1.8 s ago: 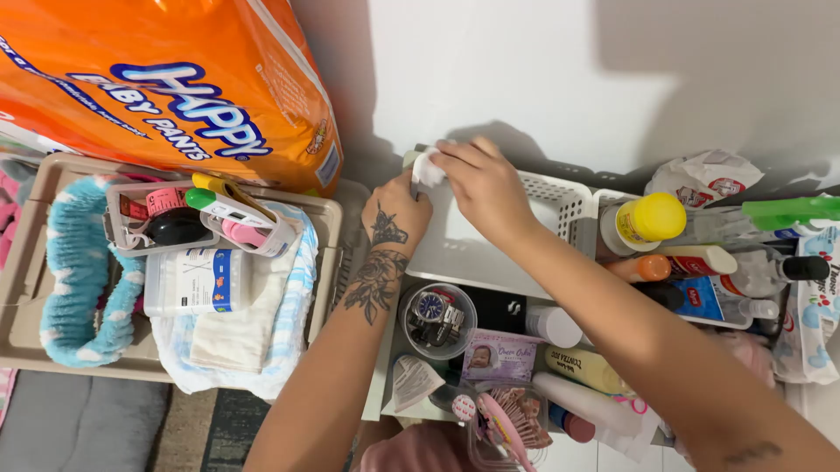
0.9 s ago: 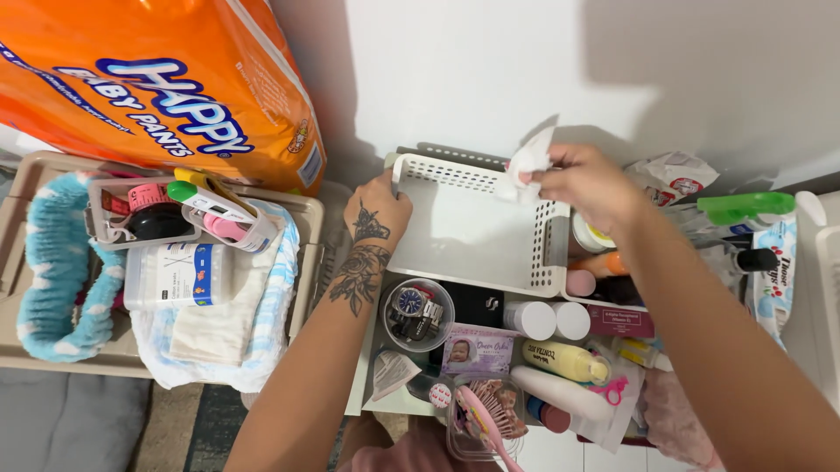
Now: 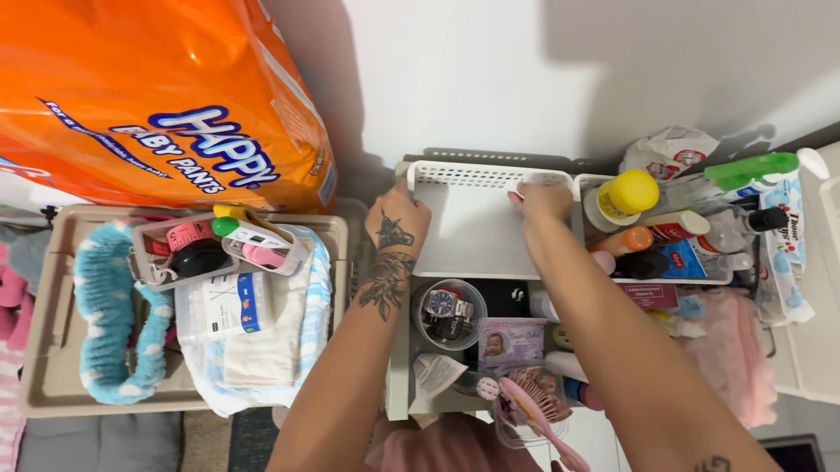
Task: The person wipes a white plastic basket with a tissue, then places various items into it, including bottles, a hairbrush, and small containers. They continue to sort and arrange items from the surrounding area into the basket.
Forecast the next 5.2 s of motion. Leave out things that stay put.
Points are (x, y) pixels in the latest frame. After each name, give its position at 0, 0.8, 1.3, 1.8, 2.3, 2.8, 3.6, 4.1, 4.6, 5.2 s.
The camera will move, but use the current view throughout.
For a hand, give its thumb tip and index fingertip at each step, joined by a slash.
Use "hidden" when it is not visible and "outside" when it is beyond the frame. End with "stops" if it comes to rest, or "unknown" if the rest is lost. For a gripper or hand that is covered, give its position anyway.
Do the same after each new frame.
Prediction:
crumpled white wipe: (538, 184) (432, 194) (433, 167) (447, 165) (444, 154) (555, 143) (436, 162) (402, 217) (402, 258) (454, 265)
left hand: (417, 204)/(413, 191) (416, 195)/(408, 184) (411, 199)/(407, 184) (412, 202)/(406, 184) (415, 208)/(408, 186) (413, 208)/(403, 185) (435, 207)/(406, 173) (384, 146)/(418, 180) (399, 156)/(422, 182) (418, 189)/(404, 178)
right hand: (521, 181)/(543, 186) (425, 180)/(438, 185) (436, 162)/(446, 162) (451, 162)/(461, 160) (469, 172)/(460, 171) (581, 148)/(576, 144) (453, 164)/(434, 156) (432, 229)/(407, 237) (434, 260)/(413, 269) (478, 257)/(456, 275)

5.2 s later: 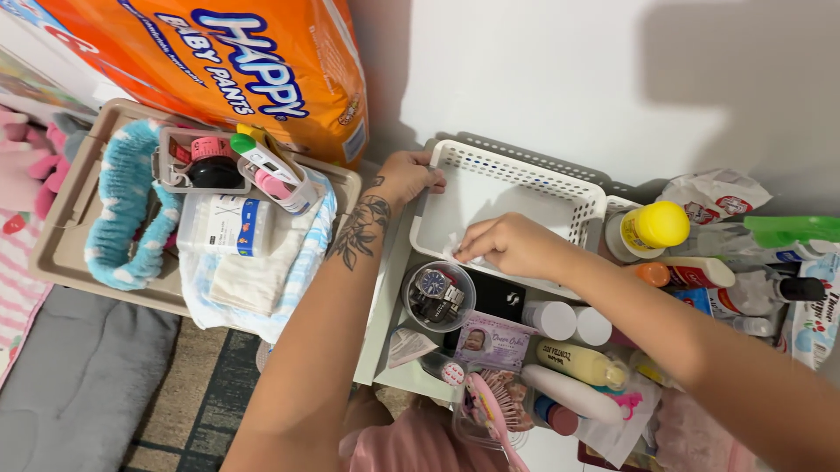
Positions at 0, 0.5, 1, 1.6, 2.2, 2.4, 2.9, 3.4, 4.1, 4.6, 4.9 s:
crumpled white wipe: (458, 253) (539, 282) (582, 235) (577, 220) (555, 276) (543, 224) (554, 208) hidden hidden hidden hidden
left hand: (444, 171)/(435, 158) (438, 170)/(428, 157) (436, 171)/(425, 155) (436, 165)/(425, 156) (437, 166)/(428, 155) (437, 170)/(428, 158) (434, 168)/(437, 136) (432, 176)/(435, 152) (446, 158)/(448, 139) (450, 149)/(442, 145) (451, 150)/(440, 146)
right hand: (484, 252)/(456, 263) (577, 282)/(545, 296) (601, 227)/(572, 237) (596, 248)/(582, 235) (583, 290)/(569, 293) (557, 239)/(545, 227) (552, 238)/(549, 243) (553, 225)/(557, 232) (419, 242)/(424, 243) (434, 229)/(434, 231) (452, 193)/(455, 196)

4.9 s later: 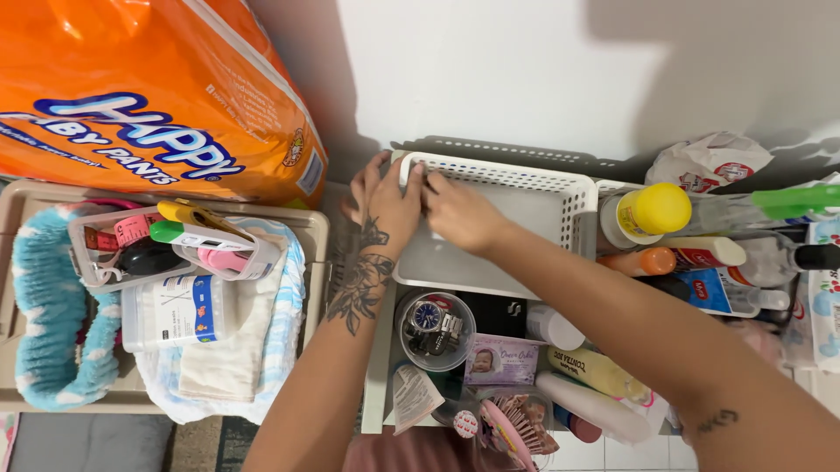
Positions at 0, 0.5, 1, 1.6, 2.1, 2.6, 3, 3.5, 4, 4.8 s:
white perforated plastic basket: (496, 226) (492, 221) (492, 222) (489, 223) (489, 220) (487, 224) (486, 222) (480, 226) (459, 231) (459, 231)
crumpled white wipe: hidden hidden hidden hidden hidden hidden (451, 252) (630, 260) outside outside
left hand: (420, 166)/(406, 160) (409, 173)/(399, 161) (410, 177)/(401, 162) (407, 179)/(400, 164) (403, 175)/(397, 159) (404, 175)/(397, 164) (407, 177)/(402, 163) (420, 181)/(389, 132) (671, 266)/(677, 265) (576, 245)/(553, 236)
right hand: (429, 210)/(433, 212) (555, 207)/(552, 216) (479, 218)/(475, 222) (550, 221)/(545, 220) (535, 242)/(534, 238) (530, 279)/(525, 279) (453, 248)/(435, 230) (632, 248)/(649, 215) outside (748, 426)/(768, 424)

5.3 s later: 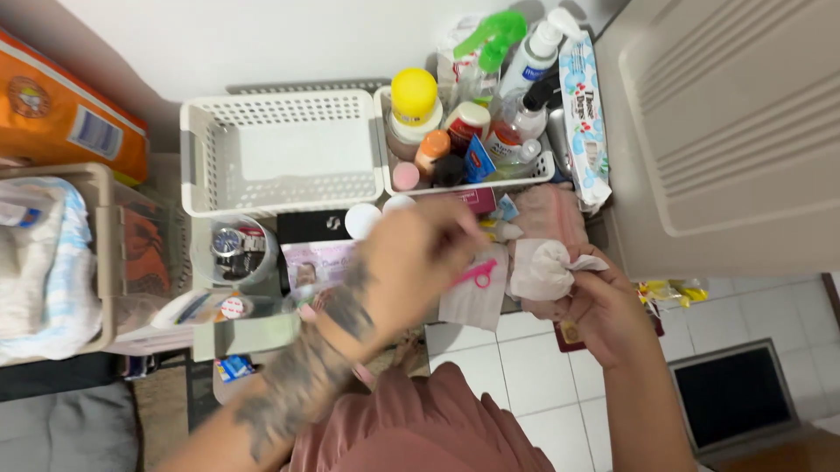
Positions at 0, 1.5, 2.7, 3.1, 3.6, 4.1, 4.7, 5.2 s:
crumpled white wipe: (543, 270) (706, 467) outside outside hidden hidden hidden hidden
white tissue sheet: (472, 296) (585, 362) outside outside outside (542, 406) (644, 273) (340, 158)
white tissue sheet: hidden hidden hidden hidden hidden (466, 369) (442, 242) (428, 268)
left hand: (475, 244)/(480, 230) (559, 372)/(575, 356) outside outside outside (478, 392)/(485, 372) (414, 290)/(421, 258) (292, 139)/(352, 164)
right hand: (568, 274)/(571, 264) (655, 459)/(663, 456) outside outside outside (651, 396)/(650, 398) (746, 232)/(742, 231) (349, 175)/(344, 150)

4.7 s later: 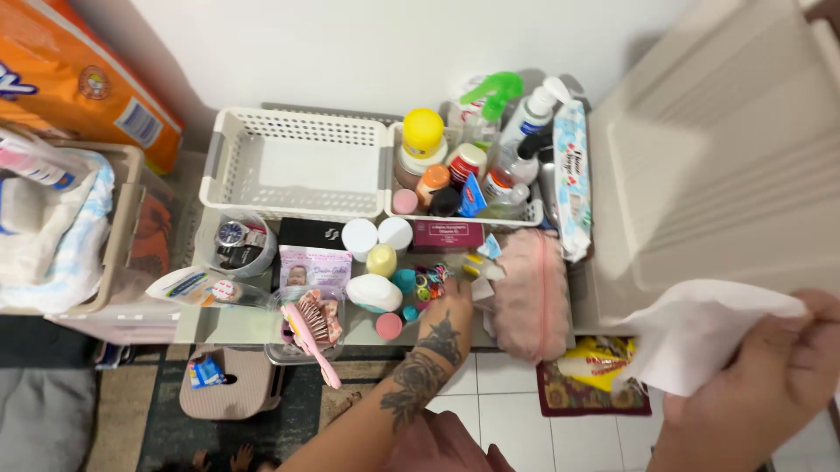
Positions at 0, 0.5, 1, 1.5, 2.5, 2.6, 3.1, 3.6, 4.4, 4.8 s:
white perforated plastic basket: (298, 163) (298, 163) (339, 168) (346, 168) (343, 168) (338, 167) (343, 166) (339, 166) (302, 153) (302, 153)
white tissue sheet: (702, 330) (469, 205) hidden hidden hidden hidden (387, 117) (387, 118) (388, 121) (514, 225)
white tissue sheet: (486, 279) (464, 300) stops
white lotion bottle with teal label: (373, 294) (373, 294) (373, 294) (373, 294) (373, 294) (373, 294) (373, 294) (373, 294) (373, 294) (388, 283)
left hand: (453, 321)/(464, 292) (449, 189)/(482, 212) (285, 155)/(263, 108) (281, 162)/(273, 109) (289, 164)/(276, 113) (285, 161)/(274, 113) (286, 163)/(273, 117) (284, 160)/(280, 113) (284, 128)/(263, 94) (369, 291)/(375, 248)
right hand: (792, 307)/(787, 306) (475, 220)/(474, 199) (380, 154)/(372, 159) (406, 147)/(413, 154) (415, 139)/(419, 134) (415, 138)/(414, 128) (403, 113)/(395, 117) (404, 219)/(400, 226) (411, 106)/(395, 103) (541, 230)/(524, 208)

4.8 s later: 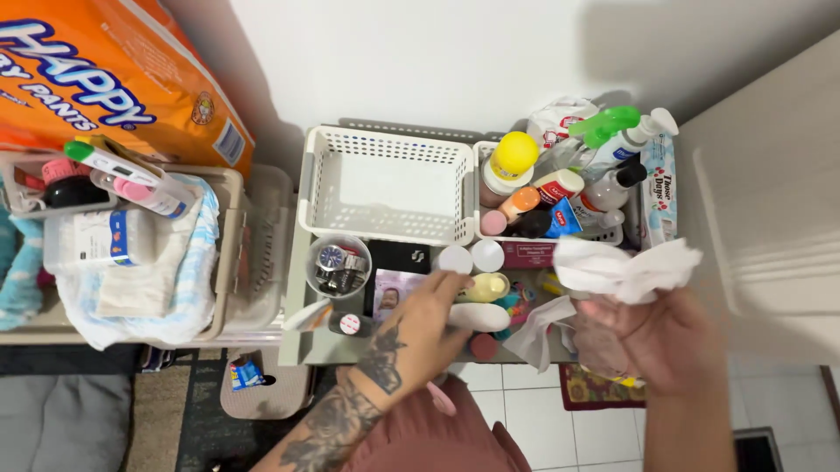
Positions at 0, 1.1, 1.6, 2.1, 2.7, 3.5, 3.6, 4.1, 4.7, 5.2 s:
white tissue sheet: (623, 269) (481, 276) (470, 298) (475, 294) (481, 282) (558, 258) (569, 264) (535, 126) (461, 124) (414, 98)
white lotion bottle with teal label: (475, 317) (490, 332) (390, 147) (386, 138) (388, 135) (388, 135) (388, 135) (388, 135) (419, 140) (356, 131)
pale yellow bottle: (484, 287) (484, 287) (484, 287) (484, 287) (484, 287) (533, 313) (536, 311) (507, 171) (442, 157) (393, 149)
left hand: (463, 330)/(469, 284) (479, 350)/(481, 323) (390, 161)/(375, 129) (390, 163)/(370, 108) (442, 240)/(467, 231) (543, 340)/(519, 324) (538, 337)/(517, 320) (515, 240)/(480, 185) (409, 158)/(417, 105) (349, 193)/(348, 159)
right hand: (657, 278)/(634, 251) (481, 318)/(470, 285) (497, 309)/(469, 298) (499, 304)/(477, 294) (512, 289)/(485, 272) (576, 277)/(567, 254) (574, 284)/(576, 266) (512, 163)/(518, 138) (439, 142)/(464, 126) (405, 50)/(411, 73)

